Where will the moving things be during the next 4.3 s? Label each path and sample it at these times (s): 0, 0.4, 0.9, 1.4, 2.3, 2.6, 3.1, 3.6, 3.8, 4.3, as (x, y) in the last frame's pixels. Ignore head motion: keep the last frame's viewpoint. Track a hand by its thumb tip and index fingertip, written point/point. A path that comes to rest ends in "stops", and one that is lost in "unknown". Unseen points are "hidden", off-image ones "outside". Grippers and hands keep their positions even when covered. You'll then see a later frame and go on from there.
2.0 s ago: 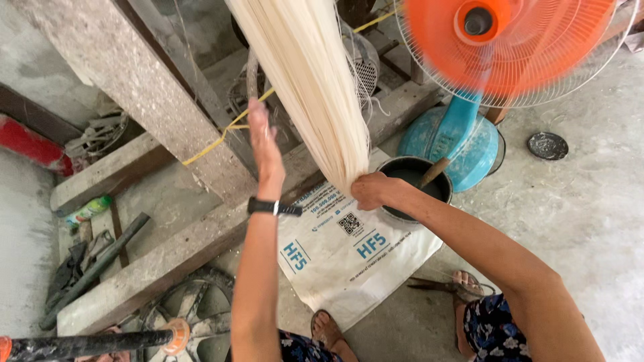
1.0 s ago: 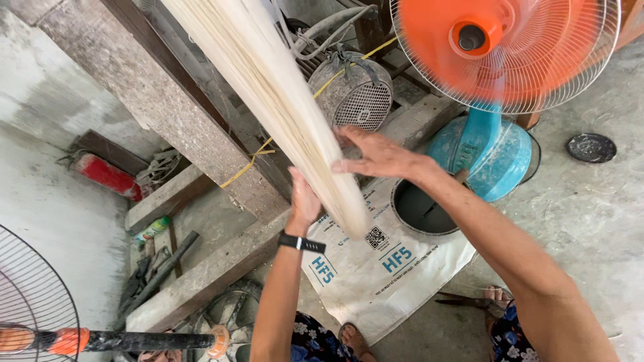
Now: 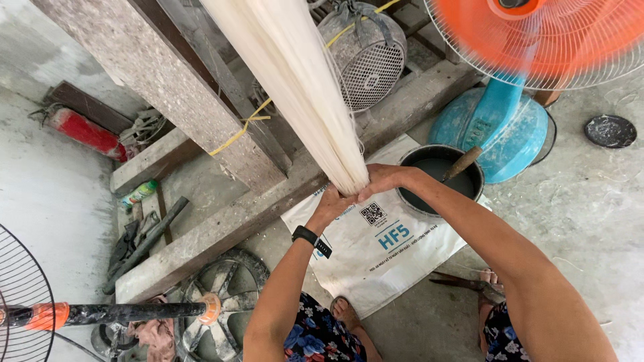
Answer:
bundle of white noodles: (302, 90) (302, 94) (298, 96) (302, 103) (299, 108) (305, 109) stops
left hand: (369, 194)/(355, 174) (362, 202)/(354, 183) (357, 202)/(351, 185) (357, 203)/(352, 193) (359, 209)/(354, 200) (361, 210)/(357, 201) (360, 212)/(357, 201) (360, 215)/(357, 206) (359, 215)/(357, 207) (364, 216)/(356, 211)
right hand: (351, 209)/(350, 190) (358, 218)/(357, 200) (347, 212)/(352, 196) (344, 213)/(352, 199) (351, 216)/(361, 205) (350, 218)/(362, 207) (351, 219)/(363, 206) (351, 223)/(363, 207) stops

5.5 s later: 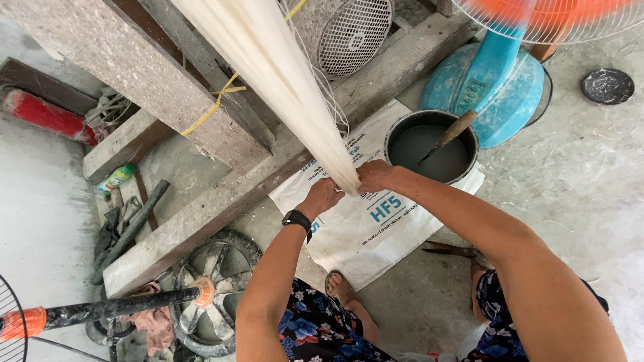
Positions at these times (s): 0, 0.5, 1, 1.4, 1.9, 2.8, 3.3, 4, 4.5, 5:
bundle of white noodles: (285, 85) (290, 86) (286, 87) (295, 88) (286, 89) (298, 92) (292, 92) (298, 96) (301, 99) (303, 103)
left hand: (353, 195)/(347, 190) (355, 198)/(346, 192) (353, 199)/(345, 193) (354, 200)/(345, 195) (353, 203)/(343, 197) (352, 204)/(340, 200) (348, 206)/(338, 200) (351, 209)/(341, 198) stops
right hand: (349, 205)/(353, 180) (352, 203)/(358, 183) (356, 204)/(358, 183) (357, 202)/(364, 185) (360, 204)/(364, 185) (369, 194)/(374, 187) (371, 199)/(364, 183) (372, 198)/(362, 181) (376, 198)/(368, 183) (377, 197)/(369, 184)

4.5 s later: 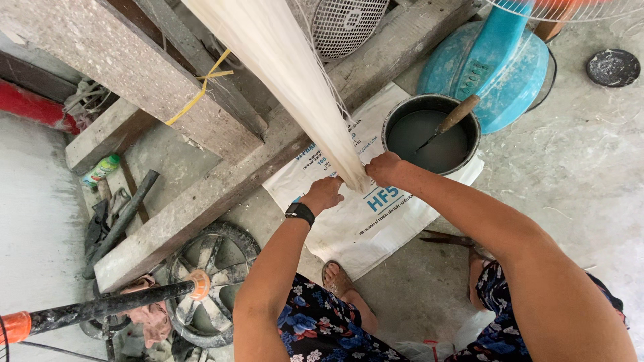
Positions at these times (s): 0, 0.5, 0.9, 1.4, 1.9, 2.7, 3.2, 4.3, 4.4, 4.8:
left hand: (349, 203)/(344, 186) (345, 204)/(344, 186) (346, 207)/(344, 190) (346, 206)/(349, 185) (350, 206)/(355, 186) (356, 208)/(362, 189) stops
right hand: (374, 188)/(365, 173) (374, 187)/(366, 173) (375, 187)/(369, 174) (377, 188)/(368, 173) (377, 191)/(372, 177) (379, 192)/(376, 181) (381, 187)/(379, 185) stops

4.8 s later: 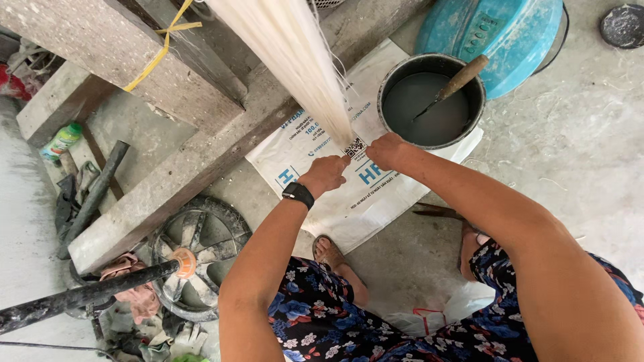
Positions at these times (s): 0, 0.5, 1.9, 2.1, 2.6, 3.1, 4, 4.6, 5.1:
bundle of white noodles: (297, 65) (297, 65) (297, 65) (268, 52) (320, 32) (322, 72) (301, 54) (315, 53) (310, 51)
large dark metal scissors: (449, 212) (449, 212) (449, 212) (449, 212) (465, 216) (471, 218) (452, 120) (449, 133) (449, 135)
left hand: (346, 184)/(351, 165) (350, 186)/(354, 167) (177, 70)/(174, 51) (181, 39)/(193, 20) (236, 80)/(303, 41) (355, 78)/(340, 57) (335, 28)/(330, 29) (339, 24)/(337, 22) (334, 33)/(330, 37)
right hand: (373, 162)/(372, 159) (378, 170)/(372, 158) (418, 171)/(417, 155) (463, 201)/(443, 191) (470, 230)/(474, 219) (476, 237)/(485, 229) (471, 141)/(495, 134) (461, 142)/(469, 143) (462, 142)/(466, 141)

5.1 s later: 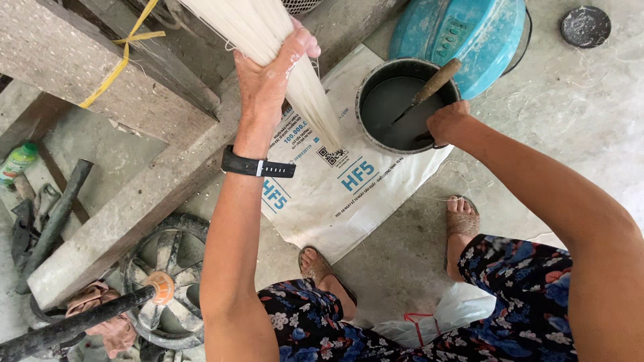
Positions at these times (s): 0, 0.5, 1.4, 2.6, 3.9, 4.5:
bundle of white noodles: (282, 55) (291, 62) (297, 64) (290, 66) (278, 58) (289, 55)
large dark metal scissors: (428, 137) (427, 138) (425, 137) (438, 124) (345, 82) (322, 86)
left hand: (307, 37)/(303, 41) (315, 32)/(311, 35) (319, 36)/(318, 39) (320, 56)/(320, 60) (323, 107)/(311, 89) (331, 126)/(322, 113)
right hand: (440, 142)/(443, 141) (441, 141)/(441, 140) (442, 141)/(445, 145) (451, 138)/(475, 137) (399, 145)/(394, 57) (353, 109)/(370, 64)

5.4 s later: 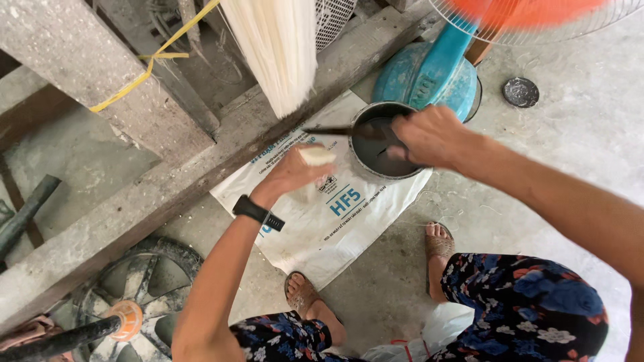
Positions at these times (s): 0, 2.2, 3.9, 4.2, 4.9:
bundle of white noodles: (316, 166) hidden outside stops

